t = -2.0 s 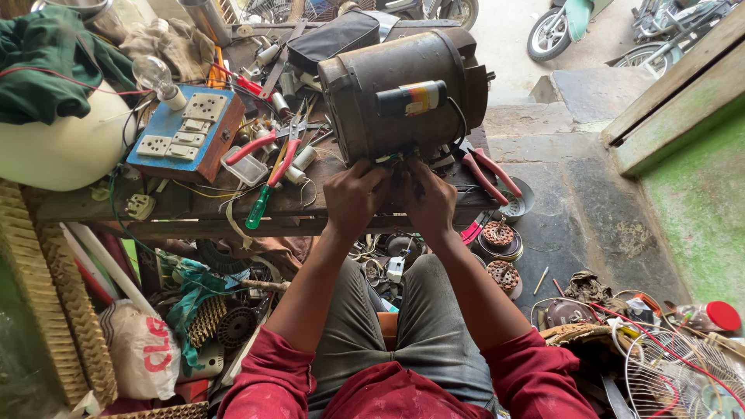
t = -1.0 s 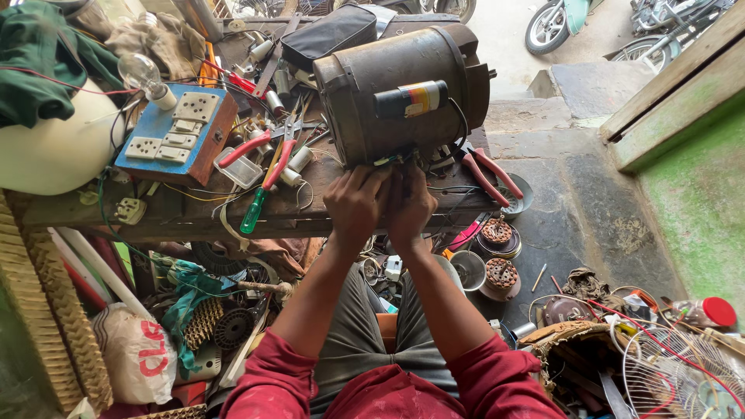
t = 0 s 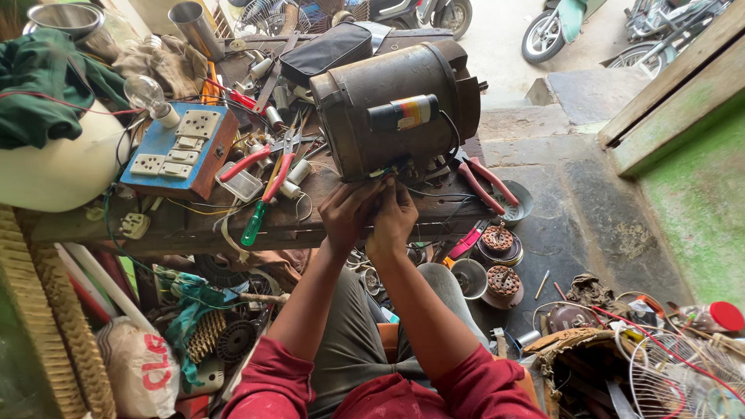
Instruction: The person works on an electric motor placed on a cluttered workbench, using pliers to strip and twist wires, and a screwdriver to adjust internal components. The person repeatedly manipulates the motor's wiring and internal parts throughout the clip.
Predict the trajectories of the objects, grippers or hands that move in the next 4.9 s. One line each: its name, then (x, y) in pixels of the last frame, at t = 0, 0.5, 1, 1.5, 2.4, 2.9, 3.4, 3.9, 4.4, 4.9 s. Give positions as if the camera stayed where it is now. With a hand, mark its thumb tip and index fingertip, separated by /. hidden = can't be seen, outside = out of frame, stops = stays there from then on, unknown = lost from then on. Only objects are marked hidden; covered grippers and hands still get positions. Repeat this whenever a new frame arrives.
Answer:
right hand: (392, 181)/(383, 184) (396, 187)/(402, 172) (393, 186)/(394, 176) (395, 183)/(396, 176) (391, 189)/(395, 182) (394, 179)/(397, 178) (396, 192)/(404, 184) (393, 182)/(395, 182) stops

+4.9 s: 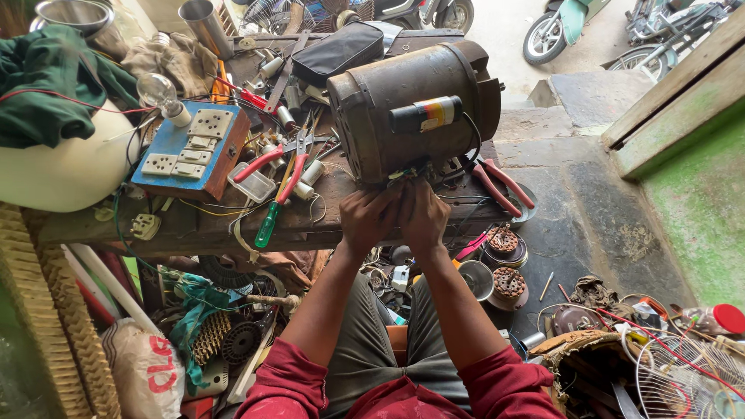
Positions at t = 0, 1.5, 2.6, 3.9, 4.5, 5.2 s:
red-handled combination pliers: (496, 183) (530, 182) (445, 218) (438, 218) (435, 221) (431, 223)
right hand: (408, 184)/(412, 181) (509, 202)/(519, 205) (437, 256)/(438, 221) (440, 253)/(437, 218) (431, 247)/(435, 222) (440, 253)/(443, 218)

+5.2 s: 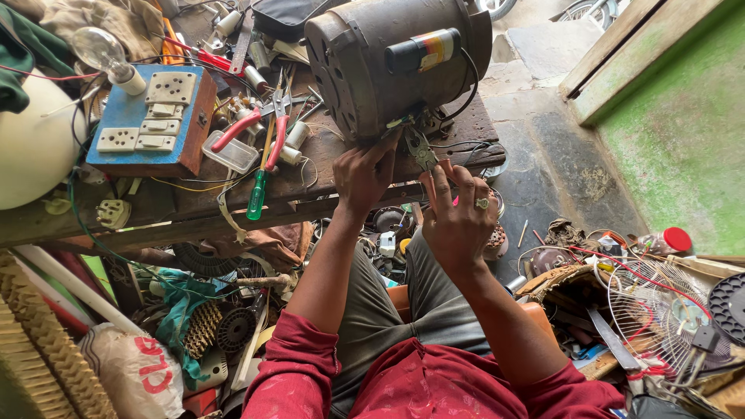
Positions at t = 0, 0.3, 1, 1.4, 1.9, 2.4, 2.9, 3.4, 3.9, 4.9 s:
red-handled combination pliers: (432, 168) (430, 172) (430, 176) (457, 223) (453, 248) (454, 253) stops
bunch of motor lead wires: (402, 125) (402, 124) (401, 123) (382, 127) (384, 121) (392, 129) (407, 130) (411, 127) (412, 131) (405, 129)
left hand: (391, 145)/(397, 129) (391, 145)/(397, 131) (394, 152)/(391, 137) (363, 140)/(361, 153) (378, 140)/(372, 138) (389, 152)/(384, 153) (435, 128)/(432, 136) (443, 130)/(438, 135) (421, 154)/(417, 160) (439, 128)/(433, 133)
right hand: (439, 202)/(442, 163) (429, 189)/(446, 157) (432, 212)/(447, 157) (455, 250)/(457, 211) (459, 276)/(451, 242) (459, 271)/(456, 247) (458, 272)/(458, 250) (460, 272)/(459, 249) (461, 270)/(461, 249) (463, 277)/(459, 253)

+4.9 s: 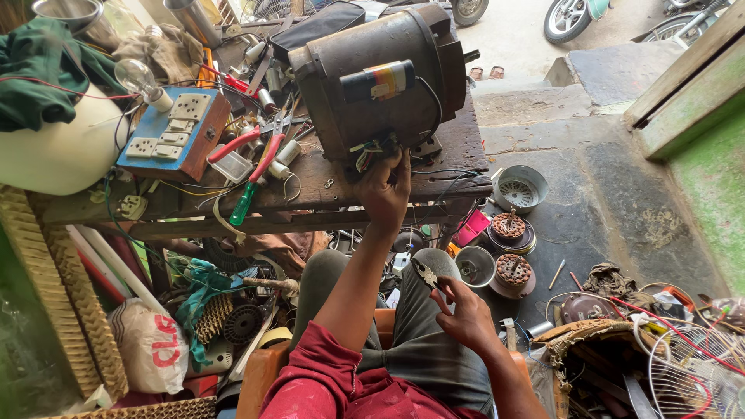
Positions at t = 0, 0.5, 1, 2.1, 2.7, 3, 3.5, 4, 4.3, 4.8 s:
red-handled combination pliers: (434, 285) (435, 287) (433, 291) (450, 273) (445, 273) (421, 223) (411, 218) (407, 217) (424, 206) (418, 200)
left hand: (407, 153)/(400, 157) (406, 153)/(401, 157) (409, 154)/(405, 152) (400, 154)/(406, 157) (389, 176)/(394, 172) (368, 165)/(379, 163) stops
right hand: (439, 308)/(440, 282) (442, 313)/(441, 282) (443, 318)/(439, 286) (448, 295)/(460, 293) (444, 300)/(432, 276) (421, 260)/(408, 228) (415, 247)/(398, 228) (421, 242)/(402, 230) (422, 225)/(427, 217) (423, 216)/(422, 201)

